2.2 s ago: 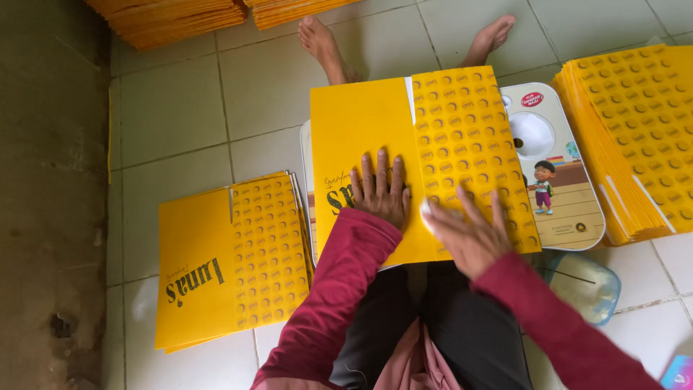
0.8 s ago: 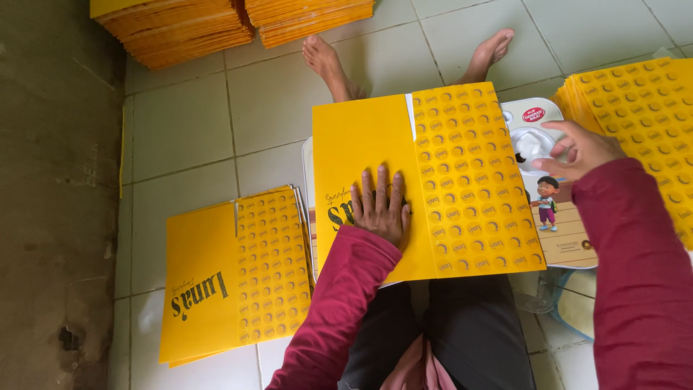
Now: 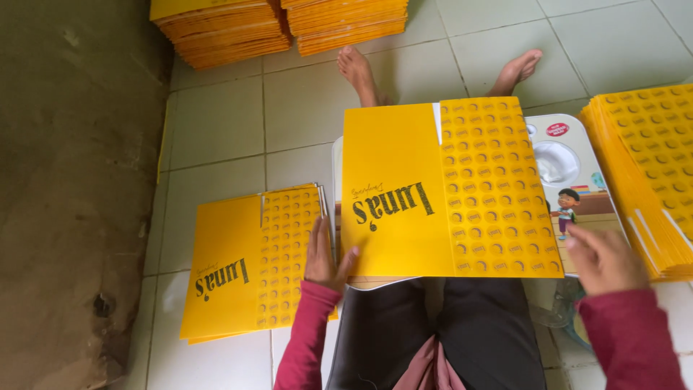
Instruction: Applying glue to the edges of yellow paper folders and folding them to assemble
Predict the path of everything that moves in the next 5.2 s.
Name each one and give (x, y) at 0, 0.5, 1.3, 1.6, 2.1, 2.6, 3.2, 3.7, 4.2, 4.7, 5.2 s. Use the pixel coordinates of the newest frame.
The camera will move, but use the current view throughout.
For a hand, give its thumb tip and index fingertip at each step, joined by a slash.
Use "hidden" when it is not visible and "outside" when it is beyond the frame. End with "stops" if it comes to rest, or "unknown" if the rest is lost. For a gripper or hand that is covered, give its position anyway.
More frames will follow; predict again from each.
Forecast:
yellow Luna's paper folder: (446, 188) (408, 227) (261, 264) (260, 266) (267, 251) stops
yellow Luna's paper folder: (663, 152) (663, 152) (663, 152) (663, 152) (663, 152) (663, 152) outside (558, 232) (431, 236) (461, 189) (483, 176)
left hand: (357, 247)/(324, 217) (304, 295)/(292, 271) (195, 320)/(181, 313) (185, 318)/(169, 316) (286, 256)/(297, 245) (632, 240)/(618, 223) (658, 192)/(636, 176) (557, 349)/(559, 331) outside (435, 297)/(428, 262) (403, 277)/(409, 261)
right hand: (571, 244)/(570, 229) (517, 297)/(516, 269) (320, 304)/(325, 289) (317, 297)/(323, 272) (446, 314)/(436, 302) (690, 249)/outside outside (618, 210)/(603, 203) (429, 376)/(400, 350) (457, 313)/(452, 268) (574, 299)/(567, 275)

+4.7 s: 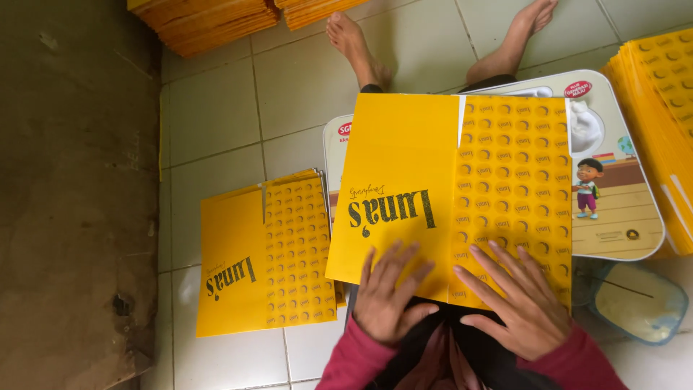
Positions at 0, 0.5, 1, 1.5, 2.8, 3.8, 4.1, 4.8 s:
yellow Luna's paper folder: (455, 200) (471, 198) (451, 190) (439, 191) (439, 190) (454, 185) (450, 189) (436, 187)
thin glue brush: (628, 289) (628, 289) (628, 289) (628, 289) (648, 286) (669, 323) (623, 270) (497, 247)
left hand: (438, 308)/(431, 268) (398, 292)/(406, 272) (429, 324)/(430, 319) (407, 306)/(409, 303) (403, 310)/(401, 301) (418, 305)/(419, 298) (422, 301)/(424, 300) (437, 275)/(439, 260)
right hand: (467, 316)/(458, 271) (598, 315)/(591, 283) (477, 303)/(473, 278) (652, 300)/(670, 285) (673, 293)/(672, 291) outside outside/(688, 278) (533, 229)/(528, 231)

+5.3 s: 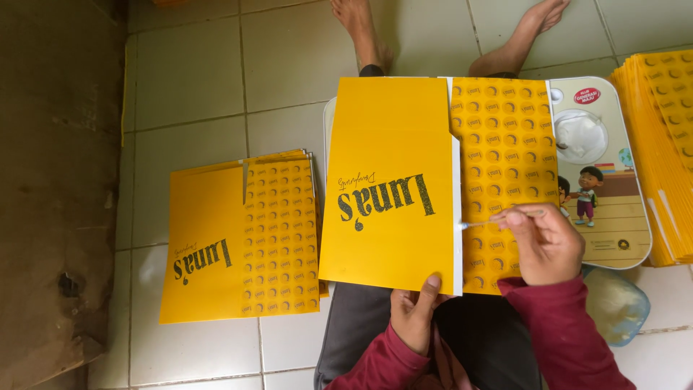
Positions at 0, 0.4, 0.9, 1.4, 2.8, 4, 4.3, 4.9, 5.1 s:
thin glue brush: (480, 223) (482, 255) (479, 191) (481, 215) (479, 186) (474, 130) (476, 158) (478, 246) (480, 287)
right hand: (510, 213)/(508, 216) (508, 244)/(504, 243) (505, 179)/(504, 185) (504, 205)/(502, 210) (498, 166)/(498, 175) (492, 111)/(491, 122) (495, 139)/(493, 149) (494, 237)/(495, 238) (498, 277)/(494, 279)

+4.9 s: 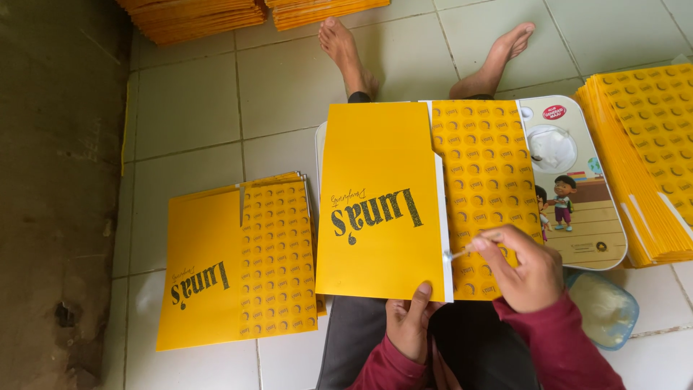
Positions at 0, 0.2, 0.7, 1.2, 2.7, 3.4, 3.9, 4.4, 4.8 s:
yellow Luna's paper folder: (433, 200) (435, 200) (436, 200) (435, 200) (438, 200) (437, 199) (441, 200) (443, 195) (446, 196)
thin glue brush: (465, 251) (468, 289) (465, 262) (466, 266) (486, 314) (489, 311) (516, 326) (605, 297) (600, 287)
left hand: (426, 284)/(423, 265) (427, 283)/(431, 271) (428, 283)/(431, 267) (428, 284)/(431, 267) (438, 290)/(438, 283) (436, 291)/(436, 284) (437, 293)/(436, 271) (436, 295)/(413, 320) (432, 297)/(423, 265)
right hand: (478, 242)/(479, 243) (484, 279)/(480, 281) (480, 256)/(477, 258) (478, 268)/(473, 265) (497, 313)/(507, 316) (501, 315)/(514, 314) (557, 353)/(552, 341) (617, 301)/(629, 296) (614, 305)/(630, 299)

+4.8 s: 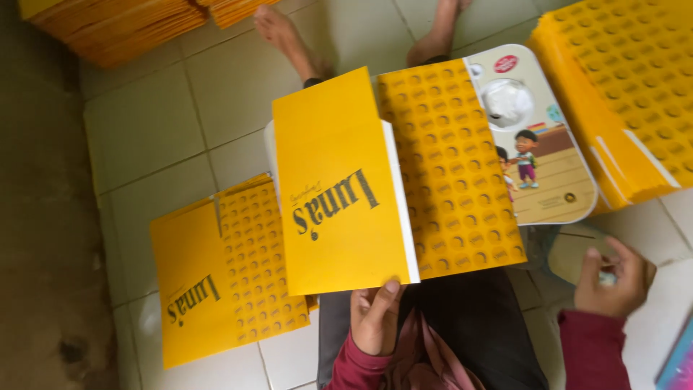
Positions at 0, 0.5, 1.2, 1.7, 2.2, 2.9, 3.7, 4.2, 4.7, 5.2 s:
left hand: (395, 280)/(383, 249) (384, 276)/(385, 268) (390, 268)/(390, 250) (393, 270)/(396, 255) (393, 269)/(394, 254) (395, 270)/(396, 255) (397, 268)/(401, 261) (398, 267)/(394, 248) (395, 279)/(401, 257) (376, 177)/(380, 158)
right hand: (590, 252)/(605, 243) (455, 274)/(446, 276) (455, 268)/(471, 227) (451, 264)/(464, 225) (448, 264)/(463, 225) (445, 264)/(461, 226) (439, 281)/(432, 282) (419, 264)/(412, 260) (421, 257)/(418, 256) (418, 263)/(414, 259)

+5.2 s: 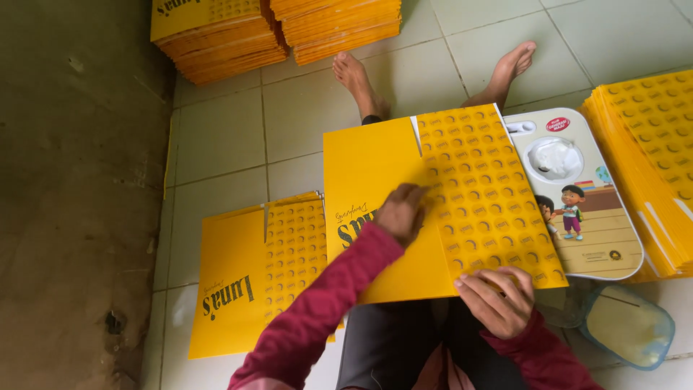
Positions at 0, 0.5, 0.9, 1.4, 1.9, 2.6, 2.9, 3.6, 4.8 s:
left hand: (425, 209)/(431, 192) (431, 197)/(430, 182) (431, 195)/(431, 184) (432, 197)/(433, 188) (445, 223)/(431, 186) stops

